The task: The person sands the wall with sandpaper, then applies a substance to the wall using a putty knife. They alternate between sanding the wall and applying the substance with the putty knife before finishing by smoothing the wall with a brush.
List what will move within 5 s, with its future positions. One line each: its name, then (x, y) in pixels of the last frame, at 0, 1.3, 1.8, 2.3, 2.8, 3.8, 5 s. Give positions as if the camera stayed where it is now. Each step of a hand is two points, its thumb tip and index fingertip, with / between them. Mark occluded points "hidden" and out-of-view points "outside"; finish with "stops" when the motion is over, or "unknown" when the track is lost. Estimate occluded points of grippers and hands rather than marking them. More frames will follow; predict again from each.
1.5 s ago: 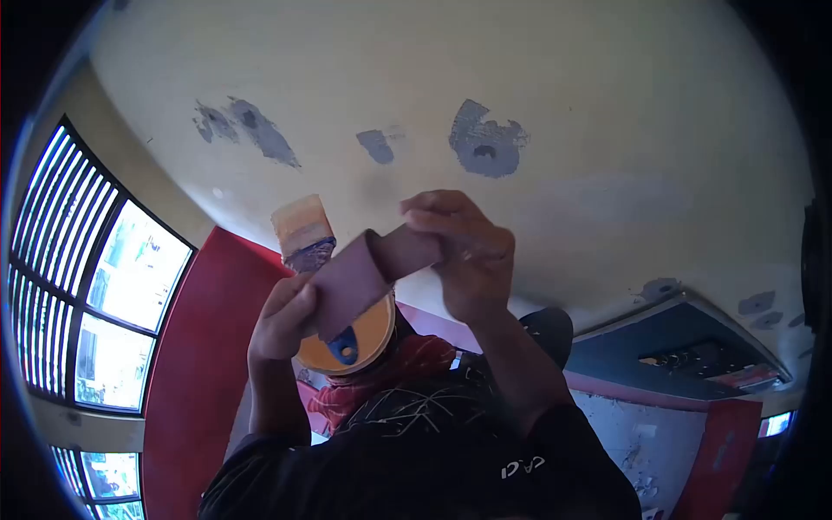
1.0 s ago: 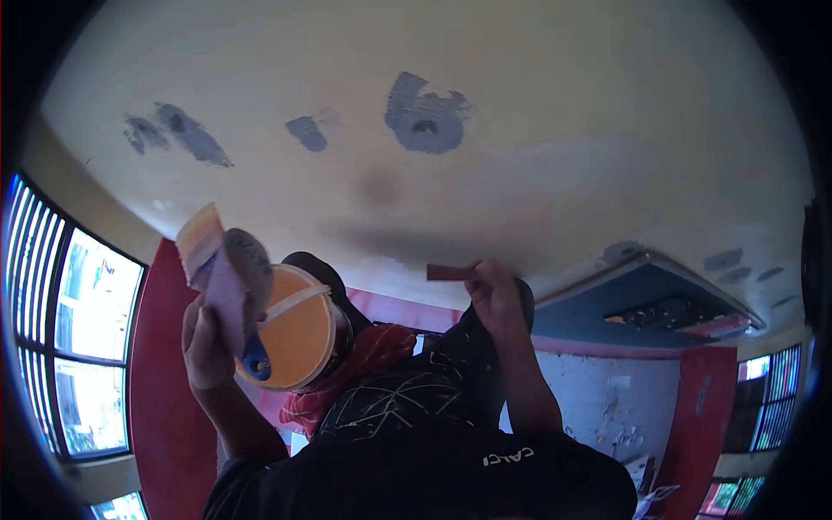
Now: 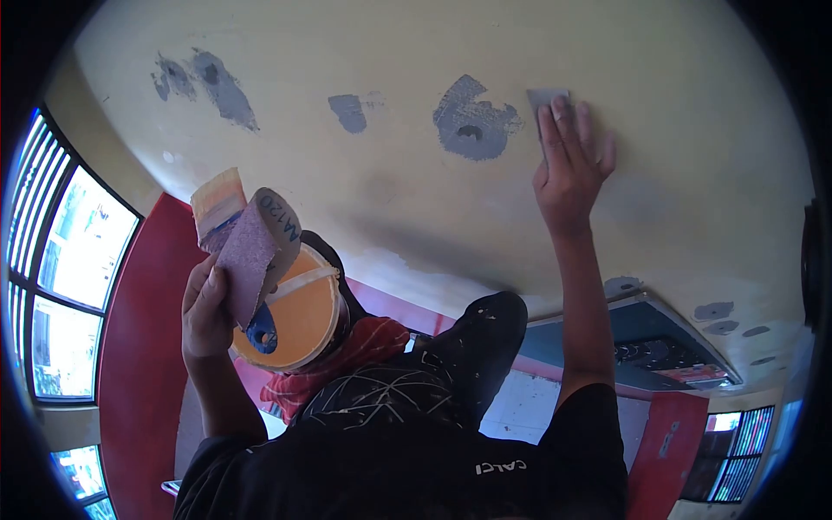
small folded sandpaper piece: (550, 108) (558, 120) (556, 117) (527, 55) (521, 37) (514, 70) (432, 177)
large maroon sandpaper sheet: (256, 255) (261, 262) (264, 269) (275, 267) (269, 266) (270, 278) (273, 277)
left hand: (213, 269)/(251, 247) (218, 279)/(242, 253) (219, 284)/(246, 259) (226, 281)/(263, 263) (221, 276)/(259, 259) (222, 293)/(260, 278) (220, 293)/(257, 273)
right hand: (559, 142)/(546, 109) (545, 161)/(538, 124) (534, 159)/(530, 123) (531, 102)/(513, 58) (508, 92)/(493, 50) (502, 115)/(493, 80) (448, 209)/(429, 189)

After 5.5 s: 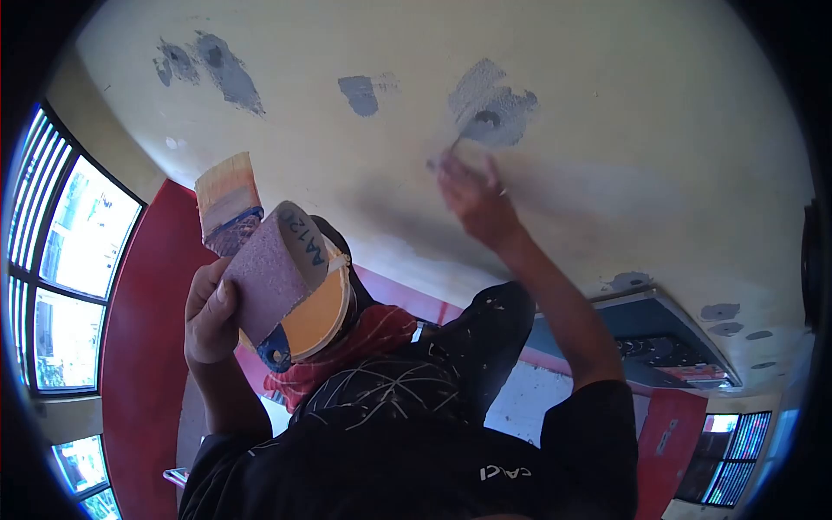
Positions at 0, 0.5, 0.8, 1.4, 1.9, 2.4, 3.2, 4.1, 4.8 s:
small folded sandpaper piece: (443, 160) (440, 161) (577, 88) (556, 116) (527, 110) (531, 116) (453, 143) (444, 183) (491, 139)
large maroon sandpaper sheet: (274, 269) (275, 267) (268, 264) (271, 268) (271, 270) (269, 274) (270, 278) (270, 275) (289, 281)
left hand: (220, 288)/(257, 266) (221, 287)/(260, 264) (215, 277)/(244, 254) (217, 284)/(249, 258) (220, 285)/(255, 265) (215, 292)/(249, 266) (214, 294)/(253, 271) (217, 295)/(253, 272) (227, 296)/(254, 265)
right hand: (456, 195)/(440, 178) (452, 200)/(438, 180) (549, 127)/(544, 92) (535, 146)/(534, 120) (519, 151)/(510, 120) (522, 151)/(517, 123) (462, 189)/(447, 167) (454, 211)/(442, 193) (508, 183)/(493, 172)

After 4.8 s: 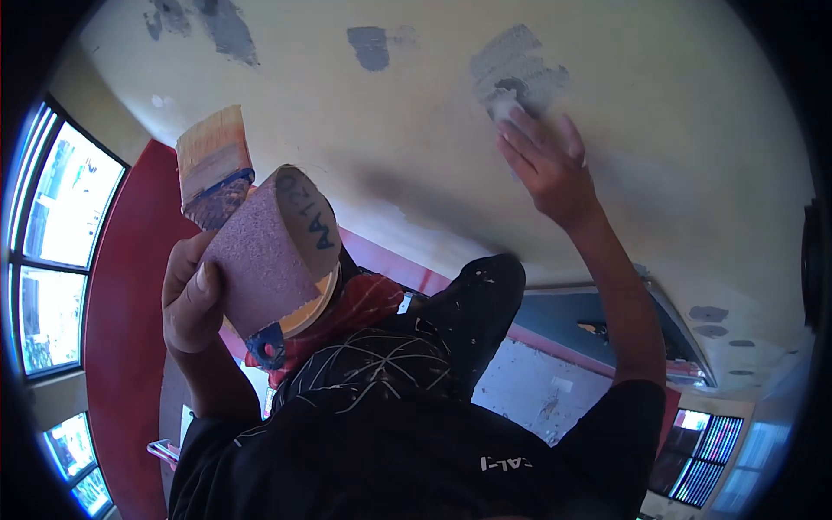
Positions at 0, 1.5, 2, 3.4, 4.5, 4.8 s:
small folded sandpaper piece: (507, 109) (540, 99) (516, 35) (481, 154) (482, 146) (624, 109)
large maroon sandpaper sheet: (273, 253) (228, 258) (246, 253) (227, 263) (227, 256) (229, 256)
blue-handled paintbrush: (217, 191) (191, 198) (195, 192) (196, 193) (206, 190) (211, 184)
left hand: (201, 273)/(233, 235) (169, 281)/(201, 242) (175, 276)/(208, 234) (171, 263)/(209, 248) (179, 269)/(226, 240) (182, 275)/(228, 244)
right hand: (521, 157)/(506, 144) (552, 141)/(540, 128) (546, 77)/(516, 60) (487, 188)/(477, 163) (481, 181)/(475, 160) (591, 144)/(594, 110)

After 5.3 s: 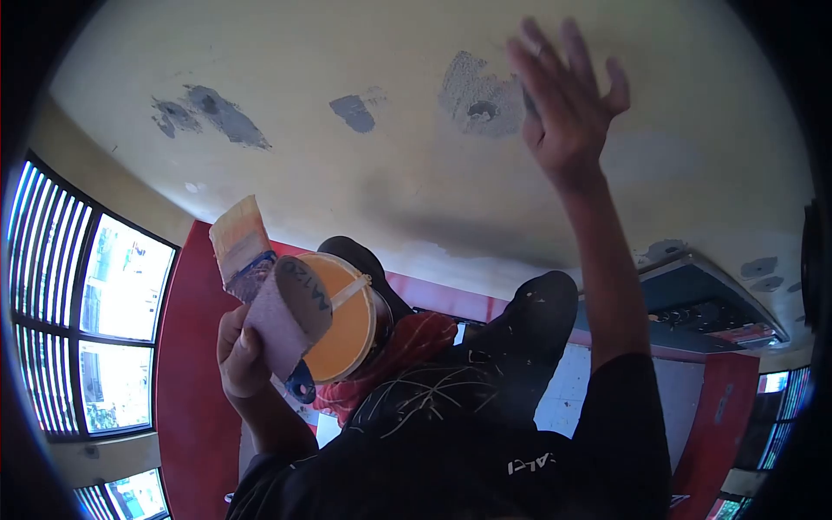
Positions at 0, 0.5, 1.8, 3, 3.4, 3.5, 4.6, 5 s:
small folded sandpaper piece: (530, 94) (454, 94) (451, 100) (457, 169) (470, 172) (461, 162) (449, 168) (520, 78)
large maroon sandpaper sheet: (287, 312) (282, 311) (303, 324) (319, 323) (299, 338) (300, 335) (289, 301) (304, 310)
blue-handled paintbrush: (248, 268) (237, 272) (254, 275) (251, 286) (238, 291) (243, 287) (254, 260) (272, 259)
left hand: (233, 334)/(272, 303) (234, 330)/(276, 307) (254, 342)/(286, 314) (262, 336)/(301, 321) (247, 355)/(289, 325) (246, 351)/(292, 321) (244, 318)/(288, 298) (256, 332)/(291, 299)
right hand: (530, 81)/(504, 47) (476, 153)/(448, 128) (468, 144)/(447, 123) (480, 200)/(455, 184) (493, 195)/(470, 178) (484, 194)/(456, 179) (461, 218)/(447, 194) (548, 129)/(531, 107)

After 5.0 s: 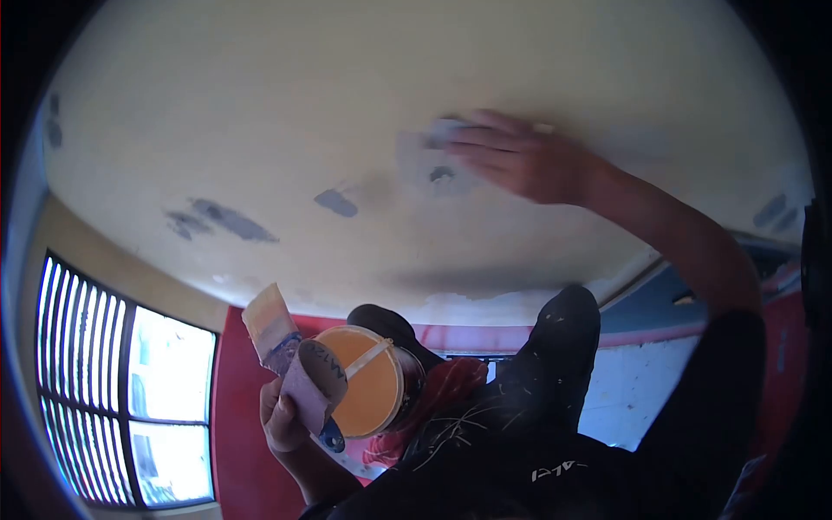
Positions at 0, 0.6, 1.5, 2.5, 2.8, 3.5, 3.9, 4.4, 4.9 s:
small folded sandpaper piece: (450, 133) (491, 137) (443, 155) (452, 282) (461, 291) (403, 150) (392, 57) (291, 191) (259, 140)
large maroon sandpaper sheet: (313, 383) (301, 387) (310, 378) (287, 411) (263, 410) (310, 381) (310, 391) (296, 401) (291, 406)
blue-handled paintbrush: (281, 347) (273, 346) (278, 340) (270, 357) (266, 350) (275, 342) (265, 358) (249, 373) (247, 372)
left hand: (277, 404)/(303, 375) (269, 399)/(299, 375) (275, 396)/(296, 369) (264, 400)/(277, 382) (259, 387)/(270, 375) (266, 395)/(288, 371) (262, 406)/(281, 385) (258, 414)/(286, 396) (255, 415)/(284, 395)
right hand: (491, 172)/(469, 157) (533, 173)/(509, 161) (474, 172)/(439, 160) (460, 310)/(448, 293) (470, 301)/(460, 293) (432, 190)/(400, 173) (429, 110)/(381, 80) (306, 180)/(273, 182) (308, 165)/(262, 162)

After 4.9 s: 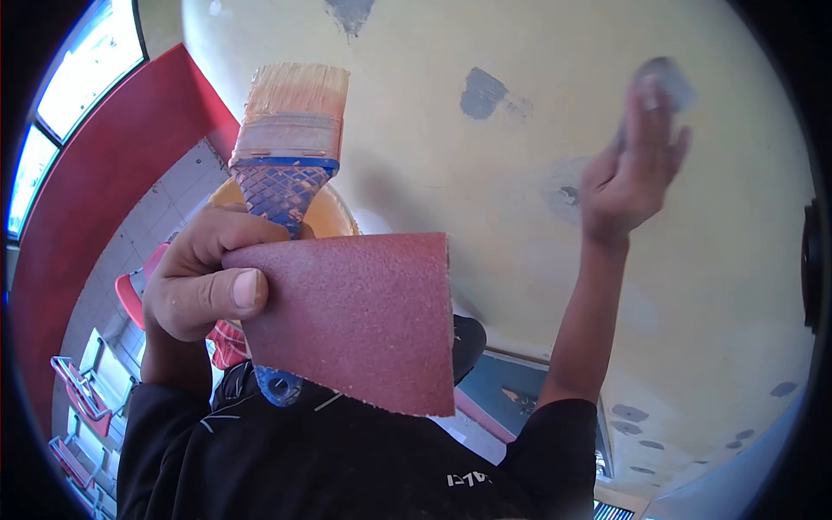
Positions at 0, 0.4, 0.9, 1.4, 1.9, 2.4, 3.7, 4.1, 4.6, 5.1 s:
small folded sandpaper piece: (660, 88) (458, 151) (439, 158) (433, 150) (454, 93) (501, 95) (427, 120) (440, 127) (518, 115) (592, 104)
large maroon sandpaper sheet: (354, 322) (340, 339) (345, 348) (350, 349) (338, 351) (343, 357) (329, 372) (324, 352) (325, 345) (308, 322)
blue-handled paintbrush: (282, 178) (266, 189) (268, 193) (271, 197) (264, 200) (273, 202) (249, 206) (251, 199) (281, 203) (292, 201)
left hand: (252, 296)/(309, 271) (232, 315)/(284, 293) (236, 315)/(285, 291) (243, 320)/(288, 299) (238, 326)/(281, 305) (245, 331)/(281, 295) (224, 346)/(271, 319) (224, 332)/(268, 299) (246, 328)/(282, 305) (234, 322)/(280, 298)
right hand: (628, 135)/(631, 84) (456, 188)/(446, 168) (442, 182)/(430, 160) (439, 184)/(424, 164) (460, 130)/(450, 100) (489, 135)/(483, 102) (423, 150)/(411, 130) (442, 166)/(437, 141) (502, 158)/(498, 123) (554, 137)/(560, 106)

